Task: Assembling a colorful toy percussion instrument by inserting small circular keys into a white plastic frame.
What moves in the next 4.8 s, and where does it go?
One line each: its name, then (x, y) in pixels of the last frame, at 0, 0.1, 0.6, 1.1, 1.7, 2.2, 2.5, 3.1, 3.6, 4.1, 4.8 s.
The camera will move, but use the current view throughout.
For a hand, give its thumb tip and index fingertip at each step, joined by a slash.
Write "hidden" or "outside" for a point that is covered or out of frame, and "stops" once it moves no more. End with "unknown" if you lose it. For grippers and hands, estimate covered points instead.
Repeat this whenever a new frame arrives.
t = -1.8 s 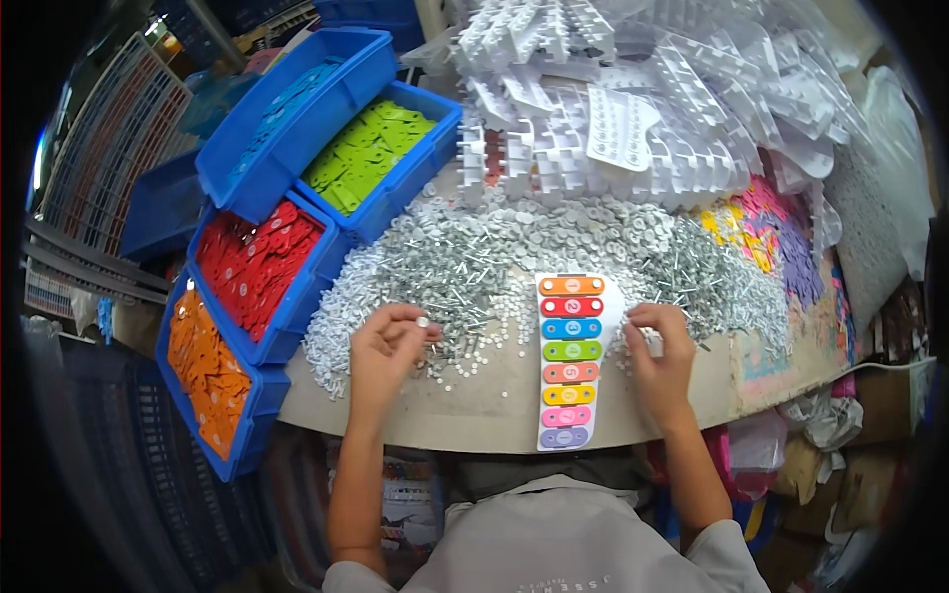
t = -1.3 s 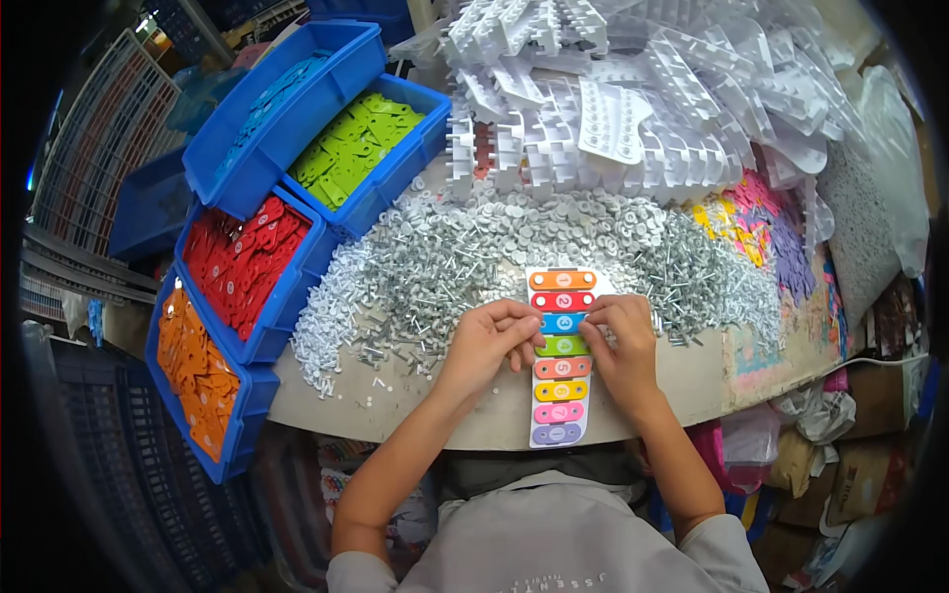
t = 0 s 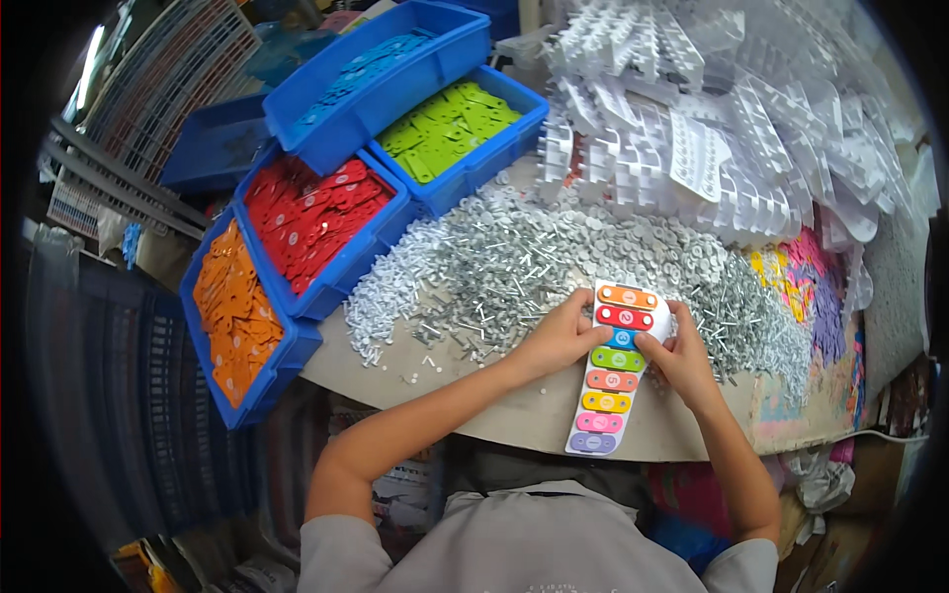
left hand: (608, 332)/(601, 304) (601, 332)/(592, 303) (449, 277)/(447, 273) (440, 279)/(435, 277) (559, 358)/(561, 352) (590, 356)/(592, 355) (596, 354)/(580, 332) (597, 357)/(588, 339) (439, 281)/(439, 278) (445, 285)/(446, 280) (478, 341)/(485, 326)
right hand: (639, 338)/(661, 307) (654, 336)/(674, 305) (776, 352)/(780, 346) (771, 351)/(774, 352) (696, 359)/(699, 362) (638, 363)/(637, 363) (634, 364)/(653, 366) (628, 358)/(631, 364) (784, 350)/(788, 341) (781, 352)/(784, 352) (732, 377)/(731, 378)

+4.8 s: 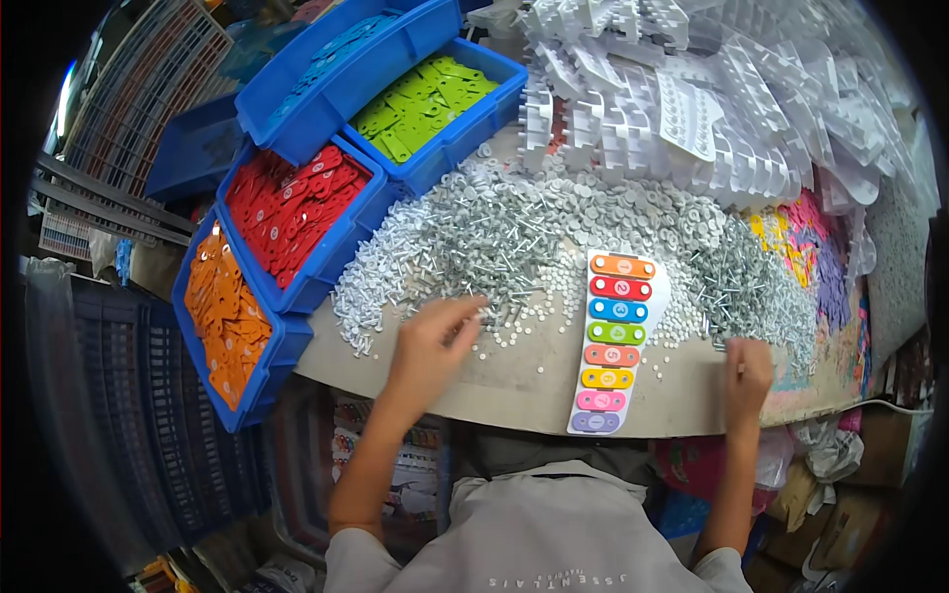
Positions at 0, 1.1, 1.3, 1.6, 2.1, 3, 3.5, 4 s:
left hand: (469, 322)/(476, 306) (580, 350)/(583, 352) (588, 349)/(588, 351) (601, 352)/(580, 321) (607, 349)/(600, 317) (414, 264)/(409, 263) (430, 270)/(420, 267) (477, 301)/(471, 304)
right hand: (738, 346)/(737, 347) (631, 360)/(642, 359) (627, 361)/(640, 361) (631, 352)/(645, 355) (618, 353)/(626, 368) (774, 341)/(777, 335) (779, 341)/(783, 328) (646, 365)/(654, 365)

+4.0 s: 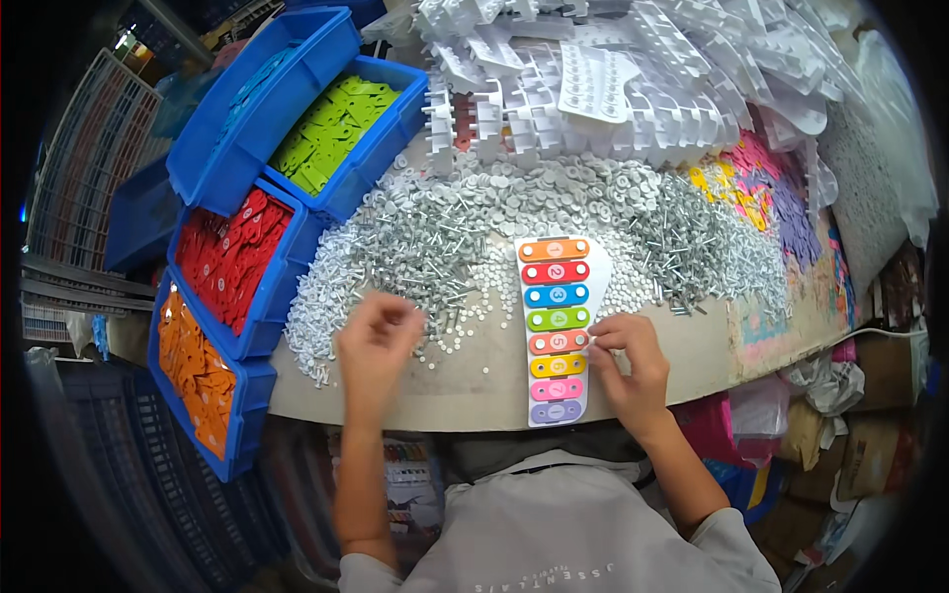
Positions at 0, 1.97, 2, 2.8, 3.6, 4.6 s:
left hand: (415, 313)/(409, 318) (357, 290)/(360, 280) (358, 291)/(361, 283) (486, 371)/(488, 363) (540, 393)/(545, 386) (561, 383)/(538, 321)
right hand: (600, 345)/(607, 343) (748, 281)/(748, 271) (748, 281)/(748, 270) (652, 336)/(651, 326) (585, 391)/(587, 389) (592, 372)/(592, 383)

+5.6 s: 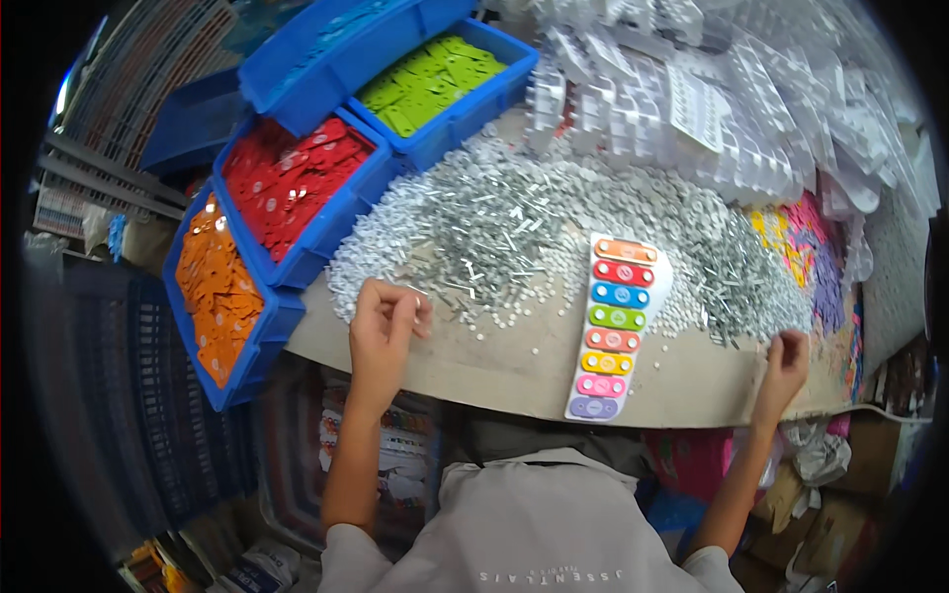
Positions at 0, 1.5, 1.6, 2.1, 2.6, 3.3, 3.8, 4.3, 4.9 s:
toy xylophone with rainbow keys: (615, 328) (617, 326) (622, 324) (614, 326) (386, 455) (406, 490) hidden hidden hidden
white plastic xylophone frame: (697, 108) (697, 108) (697, 108) (697, 108) (697, 108) (697, 108) (697, 108) (698, 105) (618, 320)
left hand: (410, 296)/(417, 301) (591, 407)/(576, 350) (594, 405)/(578, 349) (580, 445)/(558, 358) (397, 464)/(400, 463) (385, 501)/(370, 488) (419, 412)/(415, 407) (519, 372)/(520, 373) (553, 368)/(534, 324)
right hand: (774, 337)/(776, 335) (607, 409)/(610, 392) (611, 408)/(612, 388) (596, 443)/(606, 428) (487, 456)/(471, 438) (504, 441)/(500, 426) (504, 417)/(508, 413) (681, 163)/(687, 122) (600, 418)/(595, 405)

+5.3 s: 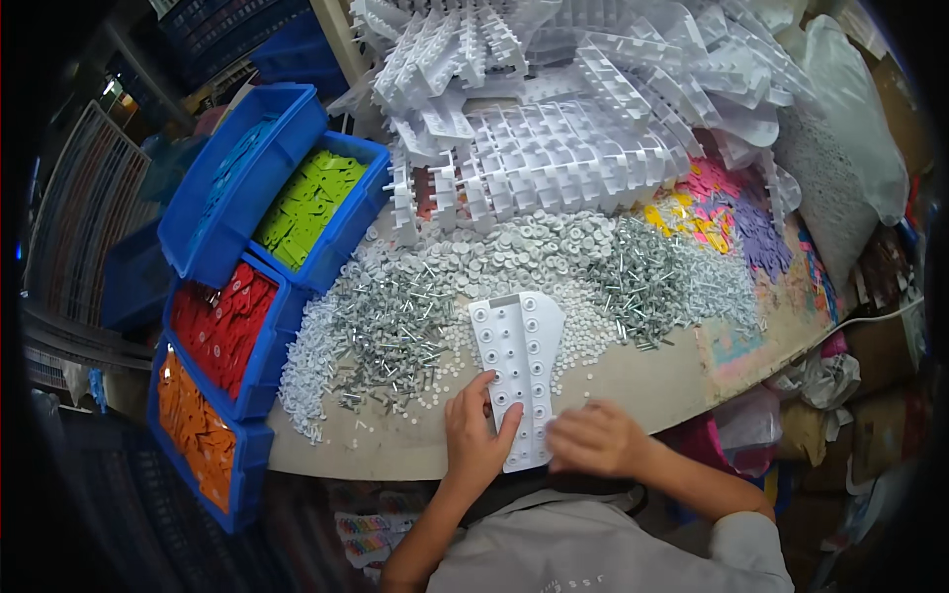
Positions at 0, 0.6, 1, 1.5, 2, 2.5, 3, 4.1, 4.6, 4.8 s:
left hand: (518, 410)/(491, 376) (442, 350)/(439, 342) (449, 350)/(447, 343) (468, 337)/(460, 327) (506, 323)/(500, 316) (456, 307)/(451, 303) (457, 315)/(451, 309) (510, 353)/(506, 345) (525, 379)/(523, 370) (515, 369)/(511, 361)
right hand: (557, 452)/(553, 438) (609, 300)/(605, 291) (564, 307)/(565, 291) (510, 311)/(506, 304) (596, 295)/(596, 288) (601, 298)/(602, 293) (541, 354)/(534, 340) (609, 287)/(609, 282) (598, 332)/(596, 327) (568, 360)/(569, 350)

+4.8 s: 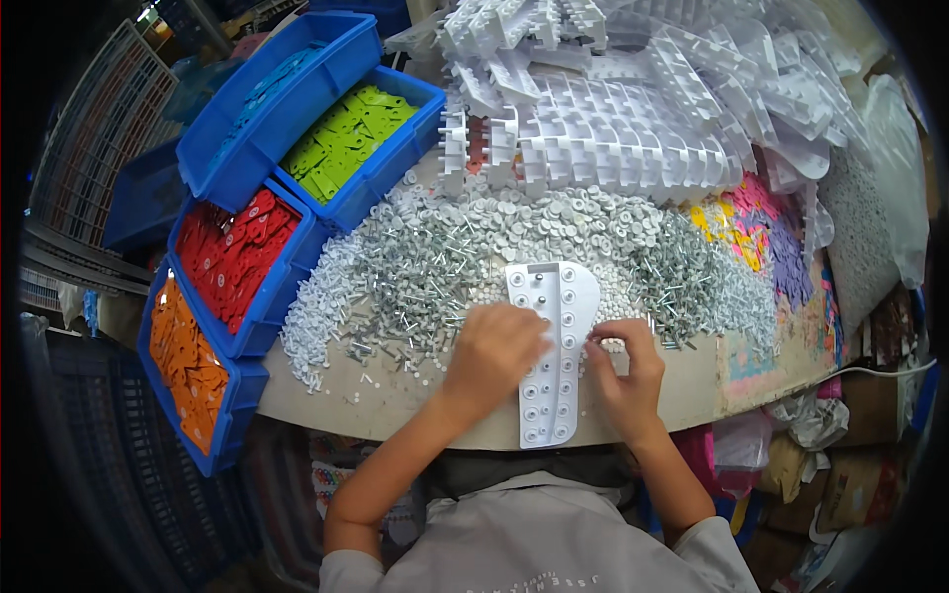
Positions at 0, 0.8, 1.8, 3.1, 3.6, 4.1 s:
left hand: (542, 343)/(540, 334) (489, 282)/(484, 276) (462, 312)/(470, 299) (546, 392)/(560, 377) (545, 390)/(550, 381) (423, 350)/(426, 343)
right hand: (597, 344)/(601, 334) (590, 344)/(590, 334) (642, 298)/(646, 290) (611, 360)/(610, 349) (577, 398)/(584, 393) (551, 414)/(556, 410)

